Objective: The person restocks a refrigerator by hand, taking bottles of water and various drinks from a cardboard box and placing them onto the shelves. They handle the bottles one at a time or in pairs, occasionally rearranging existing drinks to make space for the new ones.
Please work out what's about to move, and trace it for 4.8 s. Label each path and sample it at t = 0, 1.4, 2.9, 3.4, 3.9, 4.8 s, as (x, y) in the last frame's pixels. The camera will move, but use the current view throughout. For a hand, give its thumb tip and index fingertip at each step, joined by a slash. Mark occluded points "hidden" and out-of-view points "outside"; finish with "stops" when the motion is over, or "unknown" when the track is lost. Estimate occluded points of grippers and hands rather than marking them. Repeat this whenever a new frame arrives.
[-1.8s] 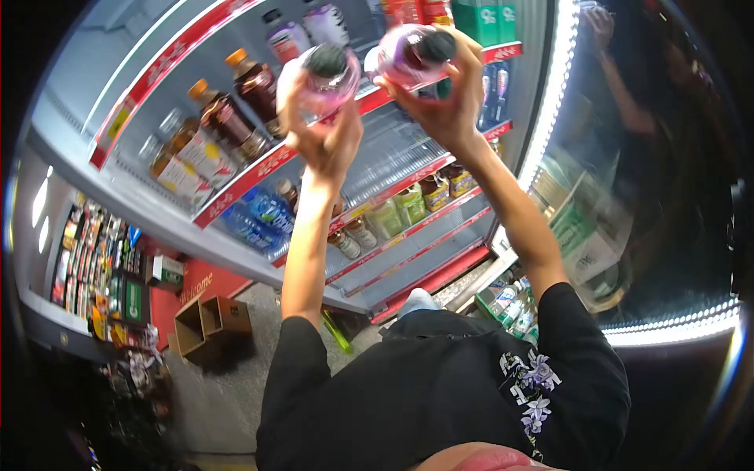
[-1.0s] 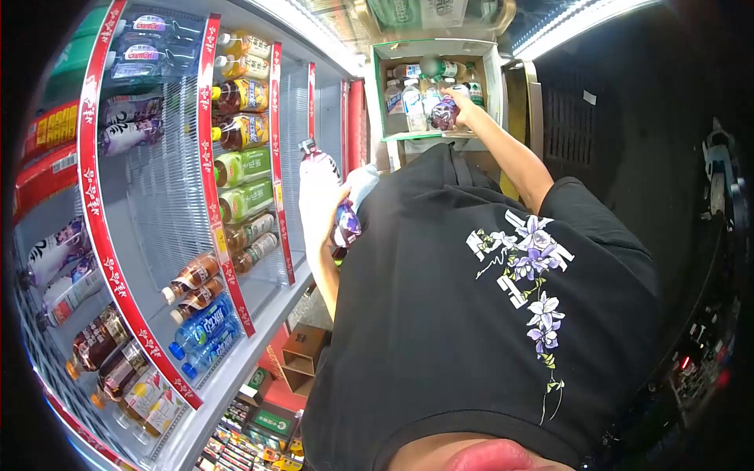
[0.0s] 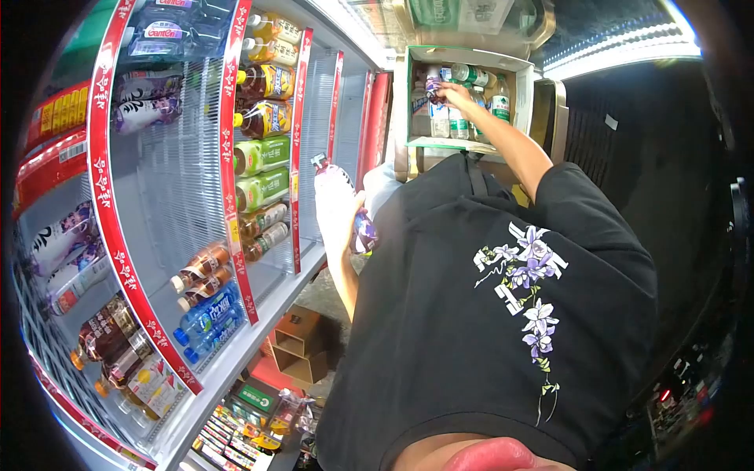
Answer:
purple drink bottle with black cap: (434, 89) hidden hidden (450, 78) stops
purple drink bottle with black cap: (343, 204) hidden hidden (431, 100) stops
purple drink bottle with black cap: (61, 238) (61, 238) (70, 224) (465, 107) (448, 108) (456, 113)
purple drink bottle with black cap: (78, 280) (78, 280) (83, 282) (364, 179) (365, 174) (450, 129)
left hand: (363, 195)/(338, 181) (305, 209)/(294, 197) (117, 310)/(71, 352) (364, 176)/(368, 174) (366, 178)/(368, 174) (450, 151)/(438, 124)
right hand: (436, 93)/(437, 84) (406, 112)/(400, 104) (142, 289)/(86, 274) (458, 120)/(475, 107) (440, 132)/(463, 102) (455, 117)/(439, 116)

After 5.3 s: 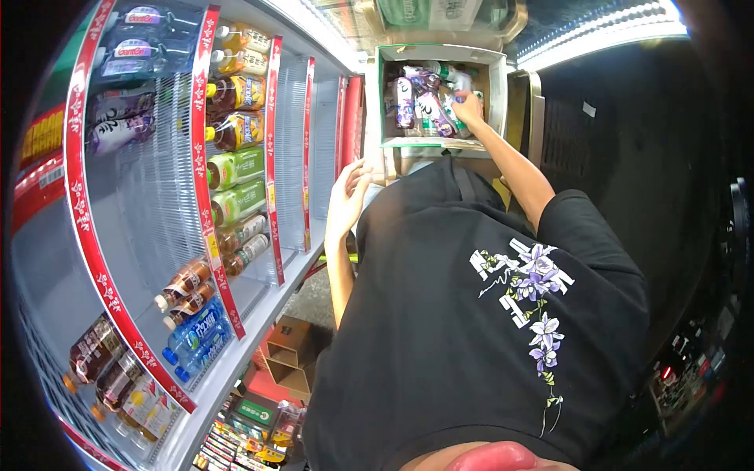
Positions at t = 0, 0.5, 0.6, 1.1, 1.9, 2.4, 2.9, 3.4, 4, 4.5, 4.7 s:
red herbal tea bottle: (38, 188) (38, 188) (38, 188) hidden (49, 318) (60, 346) (59, 353) (64, 341) (68, 334) stops
red herbal tea bottle: hidden hidden hidden hidden (35, 262) (40, 286) (44, 276) (46, 275) (48, 277) (49, 283) (51, 287)
left hand: (368, 178)/(365, 161) (240, 201)/(225, 196) (197, 206)/(185, 206) unknown
right hand: (452, 103)/(457, 95) (302, 93)/(290, 92) (230, 88)/(215, 88) unknown

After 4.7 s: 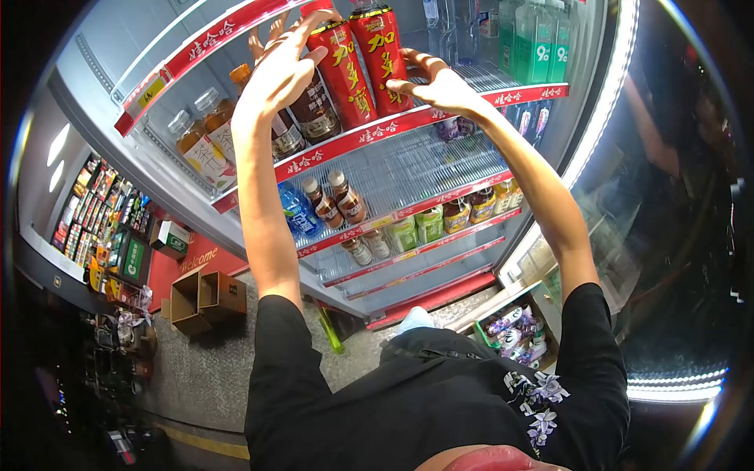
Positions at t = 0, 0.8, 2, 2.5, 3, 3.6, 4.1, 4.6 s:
purple drink bottle with black cap: hidden hidden (507, 319) (507, 319) (506, 322) (528, 181) (491, 136) (490, 137)
purple drink bottle with black cap: hidden hidden (519, 339) (475, 311) (436, 323) (460, 172) (462, 137) (464, 144)
left hand: (334, 49)/(334, 19) (385, 163)/(378, 141) (419, 279)/(427, 277) (489, 303)/(492, 303) (451, 305)/(453, 306) (482, 185)/(462, 148) (483, 149)/(452, 122) (486, 163)/(451, 132)
right hand: (390, 87)/(402, 51) (476, 220)/(481, 202) (507, 337)/(520, 342) (507, 315)/(495, 317) (497, 317)/(502, 328) (516, 188)/(527, 176) (485, 157)/(502, 138) (490, 163)/(506, 143)

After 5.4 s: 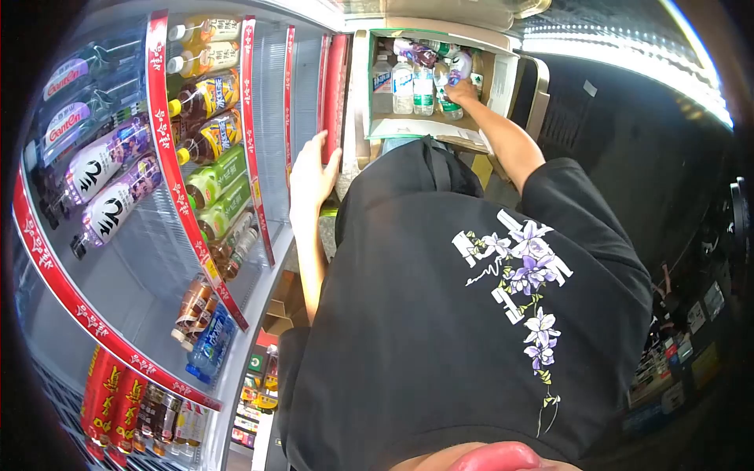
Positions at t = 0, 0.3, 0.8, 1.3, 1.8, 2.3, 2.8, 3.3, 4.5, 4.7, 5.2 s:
purple drink bottle with black cap: (417, 53) (417, 53) (405, 50) (400, 107) (125, 135) (88, 174) (98, 157) (106, 157) stops
purple drink bottle with black cap: (459, 68) (435, 99) (325, 144) (258, 213) (126, 266) (107, 226) (103, 208) (115, 200) stops
water bottle with green cap: (448, 92) (448, 92) (448, 92) hidden hidden hidden hidden hidden (439, 85) (408, 87) (347, 127)
water bottle with green cap: (475, 80) (475, 80) (475, 80) (475, 80) (475, 80) (475, 80) (475, 80) (475, 80) (475, 80) (465, 82) (450, 87)
left hand: (339, 153)/(322, 133) (388, 112)/(369, 101) (352, 139)/(330, 128) (289, 192)/(250, 189) (140, 221)/(111, 272) (118, 190)/(95, 237) (112, 175)/(98, 219) (284, 192)/(265, 181) (401, 113)/(382, 88) (430, 96)/(410, 76) (364, 162)/(348, 143)
right hand: (444, 85)/(464, 82) (446, 100)/(441, 107) (407, 62)/(410, 39) (427, 138)/(416, 103) (159, 184)/(134, 143) (117, 205)/(84, 162) (128, 172)/(107, 137) (372, 96)/(370, 81) (437, 84)/(448, 77) (451, 76)/(438, 82) (448, 80)/(460, 81)

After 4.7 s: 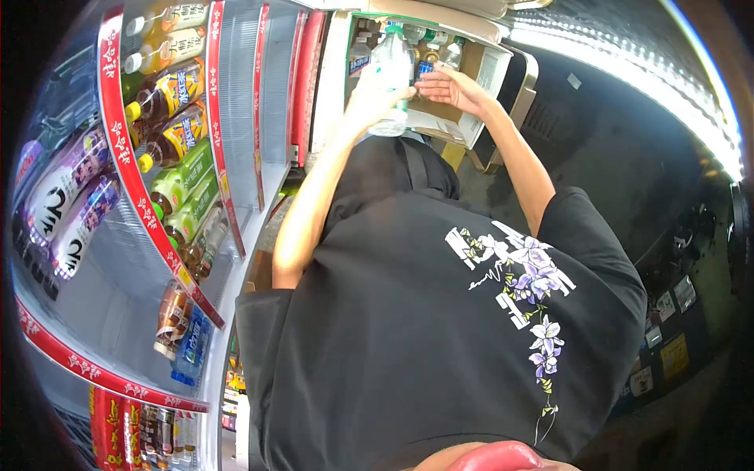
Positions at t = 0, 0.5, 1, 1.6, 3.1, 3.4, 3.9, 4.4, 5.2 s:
water bottle with green cap: (390, 80) (314, 129) (166, 305) (135, 318) (131, 300) stops
water bottle with green cap: (446, 62) (430, 72) (325, 98) (111, 289) (108, 277) stops
water bottle with green cap: (400, 76) (400, 76) hidden hidden (403, 71) (404, 73) (383, 86) (330, 156) (179, 336)
water bottle with green cap: (433, 37) (433, 37) (433, 37) (433, 37) (433, 37) (433, 37) (433, 37) (418, 38) (146, 282)
left hand: (414, 94)/(393, 69) (340, 169)/(322, 145) (196, 279)/(177, 261) (140, 281)/(132, 314) (301, 203)/(285, 188) (326, 184)/(311, 165) (402, 110)/(389, 85) (343, 180)/(332, 151) (182, 319)/(168, 341)
right hand: (437, 69)/(422, 74) (430, 66)/(442, 66) (331, 113)/(329, 81) (139, 289)/(93, 283) (394, 76)/(411, 64) (391, 75)/(415, 64) (430, 58)/(409, 69) (427, 29)/(415, 31) (179, 294)/(142, 287)

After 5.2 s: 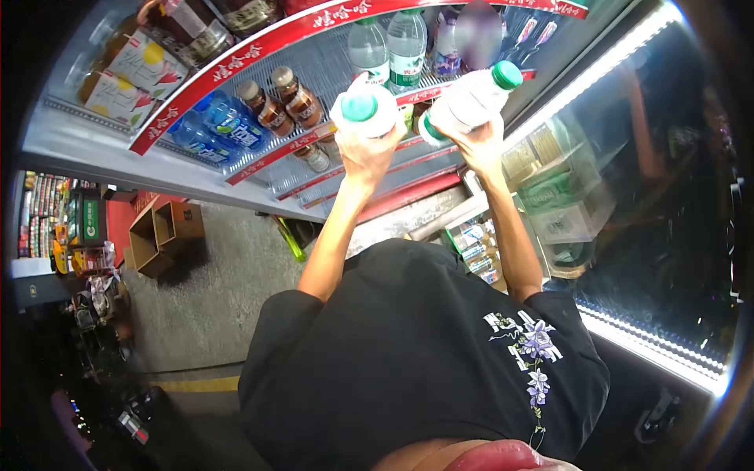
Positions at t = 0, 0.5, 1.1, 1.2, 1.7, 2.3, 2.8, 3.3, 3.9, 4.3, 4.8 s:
water bottle with green cap: (364, 111) (369, 60) (365, 49) (364, 51) (369, 61) (369, 61) (369, 61) (369, 61) (369, 61) (369, 61) hidden
water bottle with green cap: (469, 104) (439, 65) (409, 44) (402, 45) (409, 52) stops
white bottle with blue label: (465, 237) (465, 237) (465, 237) (465, 237) (465, 237) (465, 237) (475, 239) (472, 226) (442, 205) (443, 152) outside
white bottle with blue label: (468, 220) (468, 220) (468, 220) (468, 220) (468, 220) (468, 220) (468, 220) (469, 222) (470, 241) (516, 184) outside
left hand: (400, 121)/(389, 98) (397, 87)/(341, 50) (393, 69)/(348, 43) (395, 72)/(349, 46) (400, 93)/(345, 63) (401, 224)/(404, 207) (457, 224)/(460, 213) (480, 229)/(476, 215) (448, 179)/(440, 167) (455, 170)/(443, 138) outside
right hand: (436, 124)/(456, 96) (404, 83)/(433, 58) (398, 73)/(427, 41) (400, 72)/(420, 45) (453, 125)/(460, 101) (464, 248)/(471, 251) (473, 238)/(471, 240) (474, 228)/(476, 230) (479, 242)/(481, 239) (521, 196)/(525, 174) outside

